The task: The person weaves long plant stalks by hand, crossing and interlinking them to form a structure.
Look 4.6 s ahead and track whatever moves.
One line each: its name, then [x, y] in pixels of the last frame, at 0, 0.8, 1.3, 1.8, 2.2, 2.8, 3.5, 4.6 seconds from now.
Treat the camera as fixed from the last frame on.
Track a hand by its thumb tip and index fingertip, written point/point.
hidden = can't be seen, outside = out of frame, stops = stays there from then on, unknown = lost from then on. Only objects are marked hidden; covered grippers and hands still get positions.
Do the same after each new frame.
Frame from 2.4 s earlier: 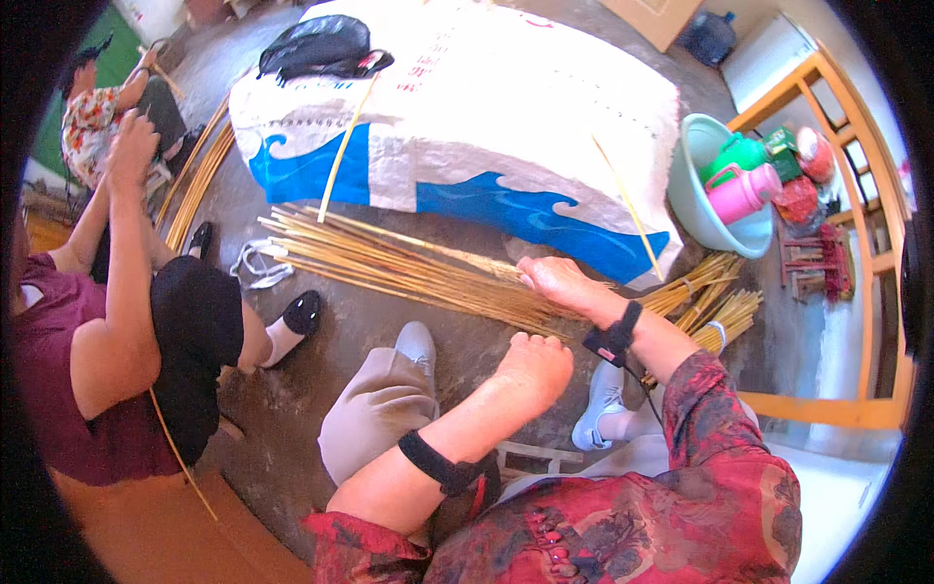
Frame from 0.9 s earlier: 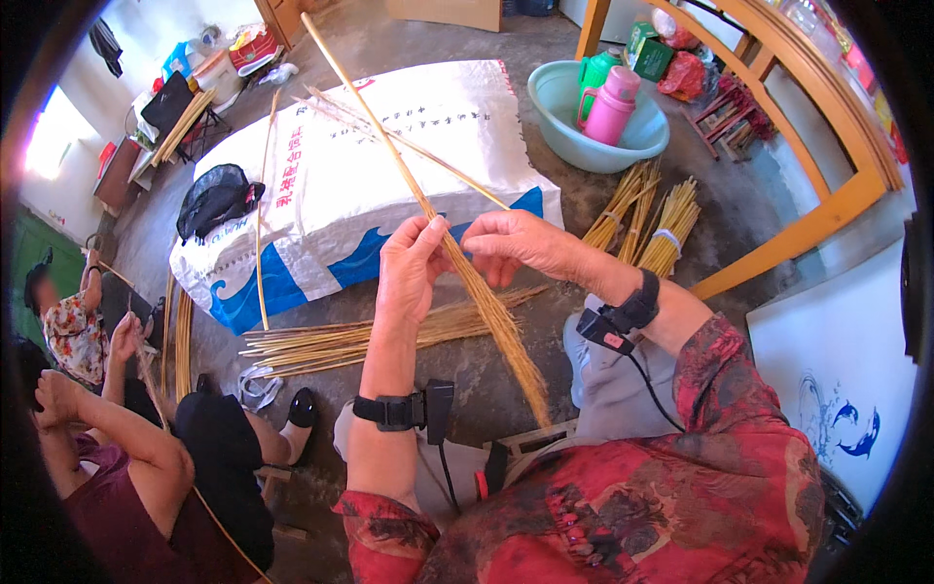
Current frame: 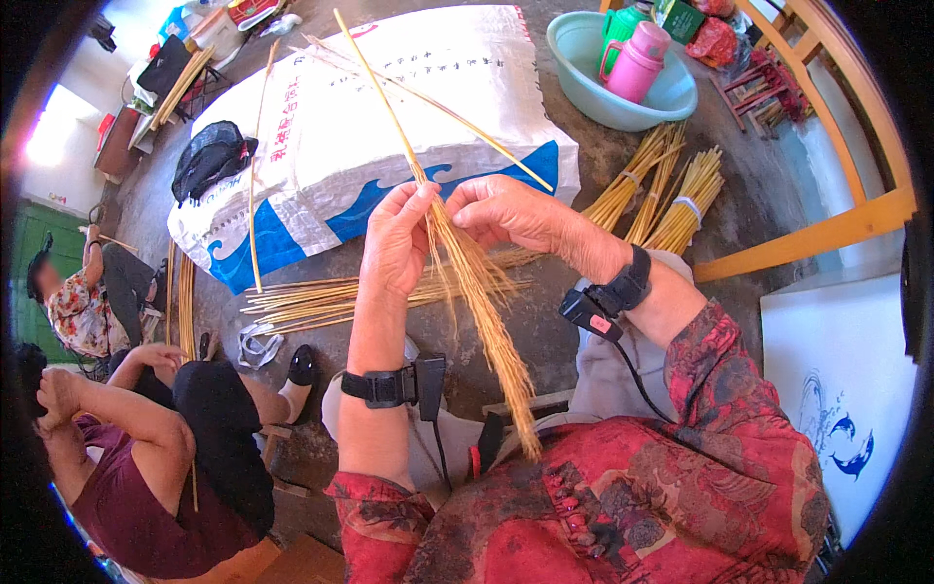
long golden stalk with a bristly seed head: [433, 204] [422, 180] [435, 182] [445, 187] [449, 192] [449, 201] stops
left hand: [421, 188]/[431, 187] [433, 206]/[443, 195] [450, 209]/[448, 203] [452, 210]/[447, 210] [451, 212]/[449, 217] [447, 223]/[447, 217] stops

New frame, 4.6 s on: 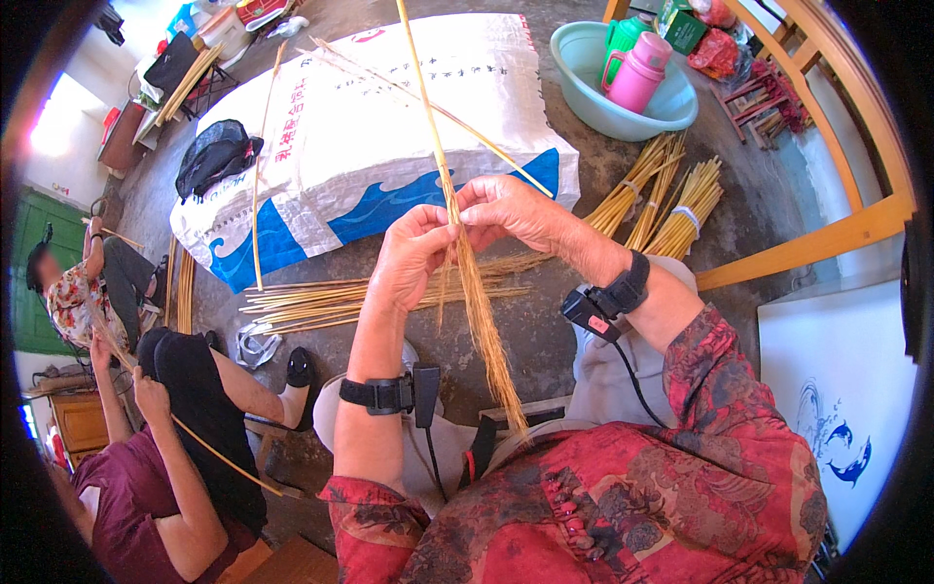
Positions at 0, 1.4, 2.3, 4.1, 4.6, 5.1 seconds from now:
long golden stalk with a bristly seed head: [451, 204] [464, 221] [479, 211] [455, 209] stops
left hand: [454, 224]/[449, 220] [461, 230]/[470, 226] [481, 243]/[484, 240] [465, 245]/[469, 241] stops
right hand: [460, 215]/[454, 216] [463, 195]/[460, 202] [471, 184]/[472, 186] [469, 223]/[460, 221] [468, 210]/[461, 213] [472, 211]/[466, 216]

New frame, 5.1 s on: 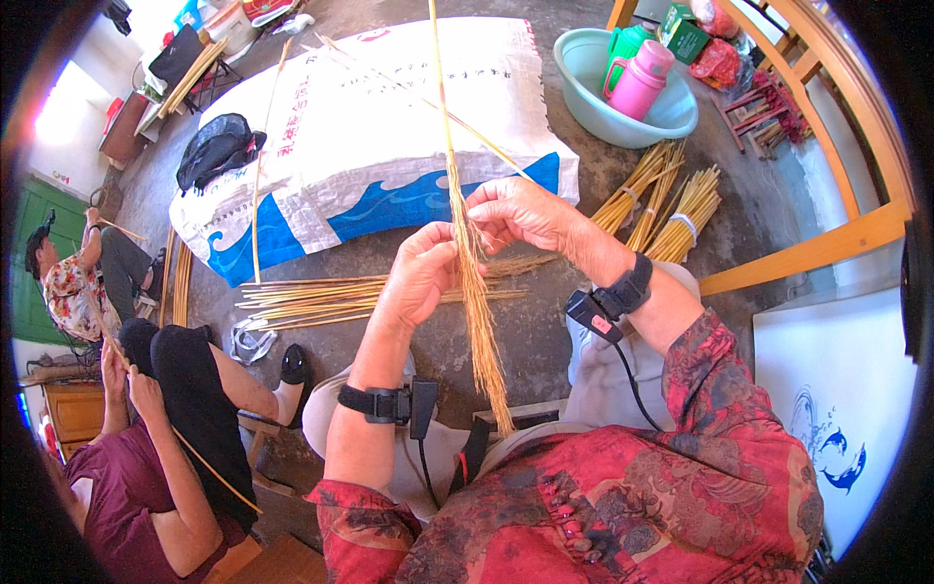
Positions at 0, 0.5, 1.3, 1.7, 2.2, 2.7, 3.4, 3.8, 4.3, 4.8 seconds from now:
long golden stalk with a bristly seed head: [458, 209] [459, 208] [456, 209] [455, 196] [448, 195] [443, 193] [446, 189] [446, 190] [458, 195] [470, 196]
left hand: [459, 242]/[466, 235] [457, 240]/[464, 235] [456, 227]/[461, 220] [462, 220]/[461, 212] [459, 221]/[460, 214] [455, 220]/[456, 213] [460, 219]/[458, 214] [462, 223]/[461, 217] [466, 226]/[466, 220] [470, 226]/[475, 220]
right hand: [472, 211]/[466, 215] [475, 210]/[468, 213] [484, 243]/[477, 221] [491, 240]/[481, 214] [489, 230]/[481, 212] [485, 225]/[482, 212] [483, 226]/[479, 204] [487, 225]/[479, 204] [493, 237]/[478, 220] [502, 206]/[492, 204]

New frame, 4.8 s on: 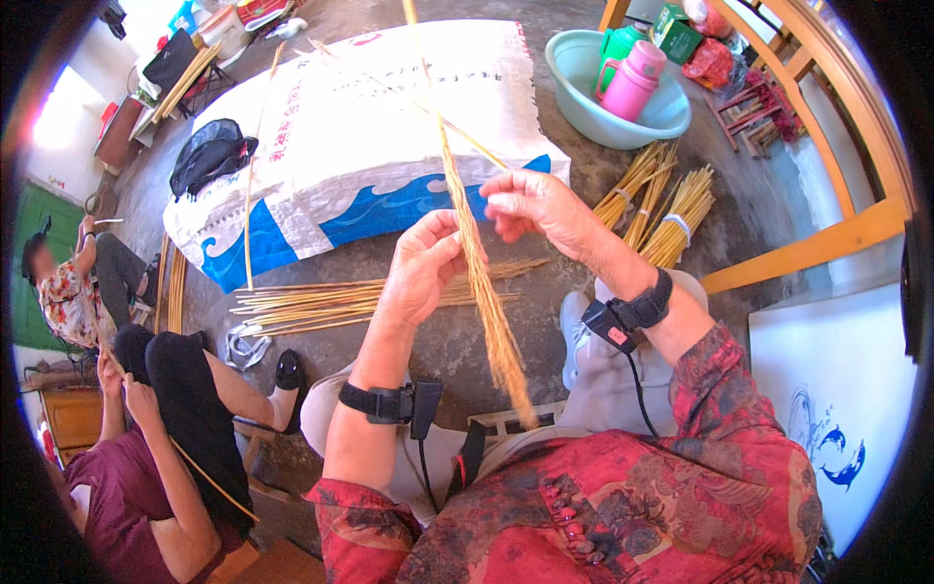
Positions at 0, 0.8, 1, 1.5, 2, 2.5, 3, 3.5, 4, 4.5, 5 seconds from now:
long golden stalk with a bristly seed head: [460, 200] [483, 207] [474, 206] [471, 208] [465, 213] [459, 217] [442, 218] [429, 215] [428, 211] [421, 229] [415, 234]
left hand: [460, 230]/[465, 224] [480, 249]/[482, 242] [476, 245]/[478, 240] [474, 247]/[476, 245] [453, 245]/[460, 250] [468, 252]/[474, 254] [453, 239]/[462, 244] [447, 234]/[452, 236] [444, 239]/[457, 236] [436, 250]/[451, 241] [437, 262]/[444, 249]
right hand: [492, 209]/[483, 207] [479, 200]/[473, 190] [482, 231]/[469, 214] [485, 241]/[469, 226] [478, 233]/[464, 228] [464, 234]/[458, 230] [476, 227]/[468, 224] [471, 241]/[472, 253] [464, 263]/[466, 268] stops

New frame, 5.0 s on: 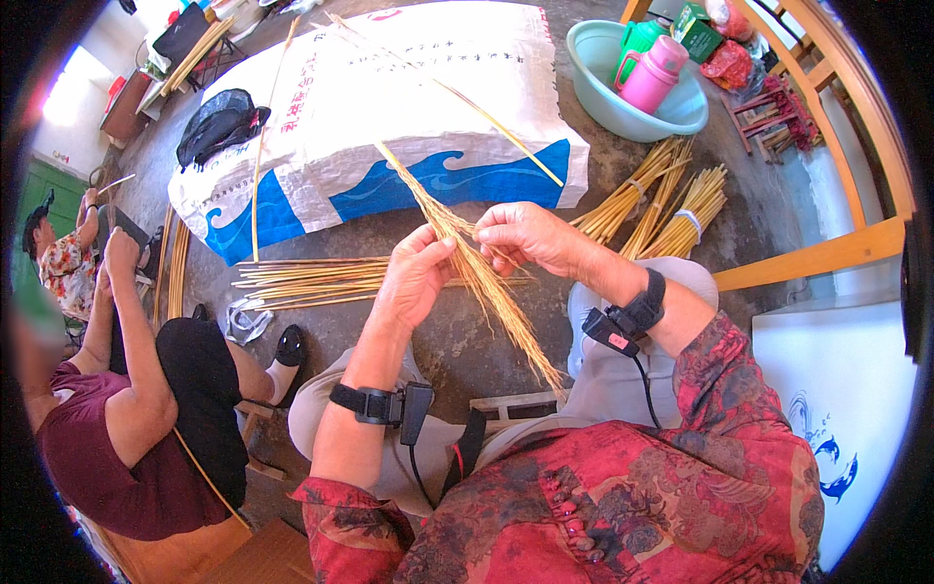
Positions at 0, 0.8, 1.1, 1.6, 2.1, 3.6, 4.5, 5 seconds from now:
long golden stalk with a bristly seed head: [432, 209] [427, 211] [419, 209] [410, 211] [413, 202] [414, 204] [447, 167] [434, 165]
left hand: [453, 239]/[460, 226] [447, 241]/[455, 226] [435, 240]/[445, 225] [439, 242]/[447, 236] [446, 241]/[455, 226] [435, 230]/[442, 219] [478, 220]/[476, 230] [427, 173]/[442, 166]
right hand: [481, 234]/[479, 239] [470, 244]/[460, 240] [458, 249]/[451, 244] [455, 245]/[446, 237] [456, 245]/[447, 227] [462, 246]/[465, 254] [463, 194]/[458, 195] [466, 201]/[453, 214]

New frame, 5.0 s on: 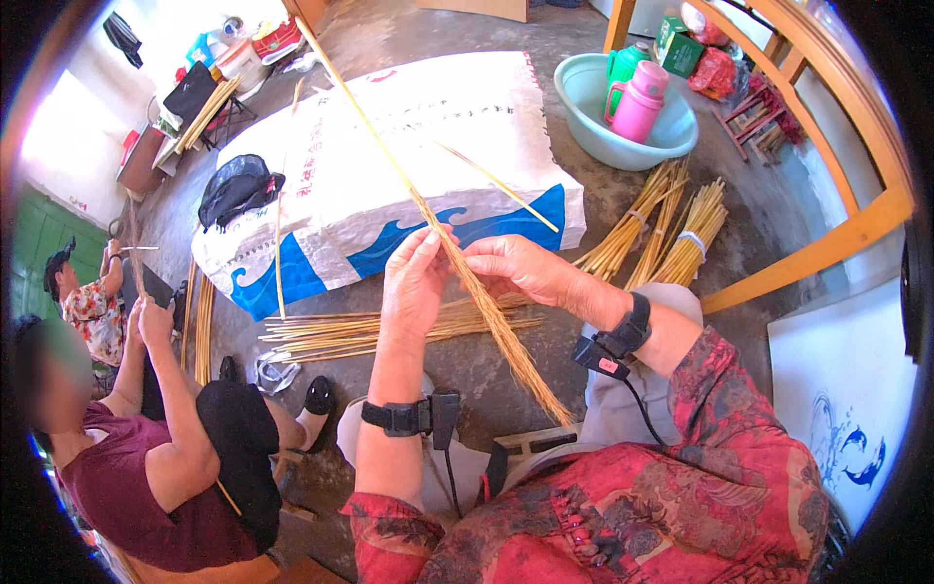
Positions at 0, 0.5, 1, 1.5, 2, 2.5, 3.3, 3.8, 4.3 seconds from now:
long golden stalk with a bristly seed head: [436, 228] [451, 222] [461, 215] [454, 223] [449, 230] [462, 226] [456, 236] [461, 241] [454, 247]
left hand: [431, 236]/[444, 228] [449, 225]/[450, 224] [467, 235]/[468, 234] [456, 238]/[460, 235] [451, 240]/[451, 237] [465, 243]/[461, 244] [460, 250]/[456, 251] [461, 253]/[455, 249] [458, 260]/[458, 243]
right hand: [467, 259]/[457, 271] [495, 244]/[489, 250] [490, 246]/[487, 250] [490, 249]/[482, 246] [493, 245]/[482, 238] [478, 258]/[480, 256] [485, 261]/[478, 258] [479, 264]/[479, 266] [481, 266]/[472, 269]

